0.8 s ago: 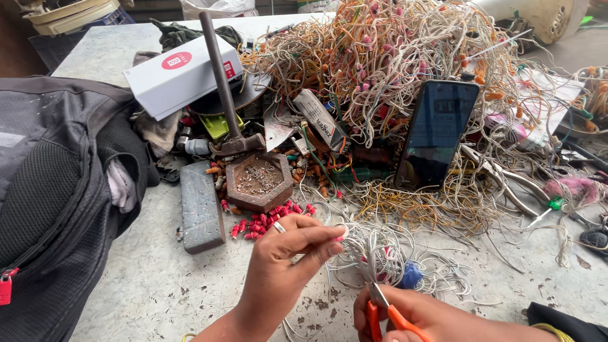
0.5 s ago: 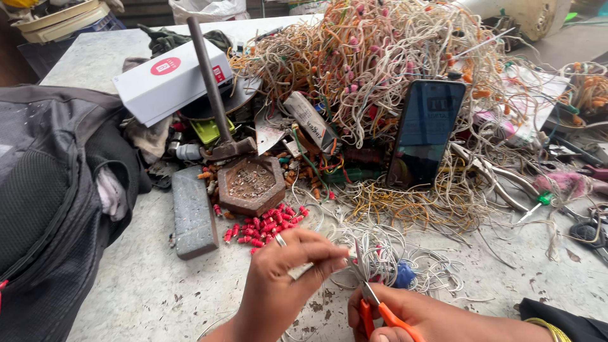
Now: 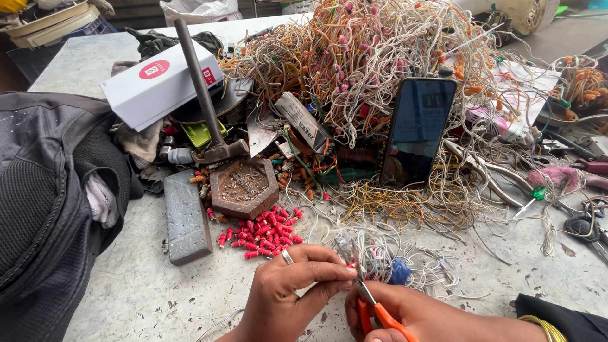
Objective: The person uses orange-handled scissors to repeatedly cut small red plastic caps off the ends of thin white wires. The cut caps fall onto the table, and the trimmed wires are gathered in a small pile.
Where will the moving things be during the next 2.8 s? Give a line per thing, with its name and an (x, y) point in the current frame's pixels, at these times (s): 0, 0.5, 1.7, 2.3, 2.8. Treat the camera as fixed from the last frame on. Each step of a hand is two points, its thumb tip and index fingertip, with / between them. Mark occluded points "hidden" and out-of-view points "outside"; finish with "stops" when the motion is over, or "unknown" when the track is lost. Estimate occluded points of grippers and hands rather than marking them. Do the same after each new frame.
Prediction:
orange-handled scissors: (368, 297) (384, 282) (400, 230) (408, 232) (414, 270)
small bundle of white wires: (378, 259) (378, 259) (364, 261) (367, 265) (360, 280)
left hand: (345, 288)/(350, 273) (320, 256)/(321, 247) (350, 280)/(346, 253) (352, 276)/(345, 253) (343, 263)/(338, 254)
right hand: (371, 339)/(358, 327) (378, 320)/(382, 315) (383, 263)/(364, 224) (390, 267)/(366, 218) (399, 327)/(359, 248)

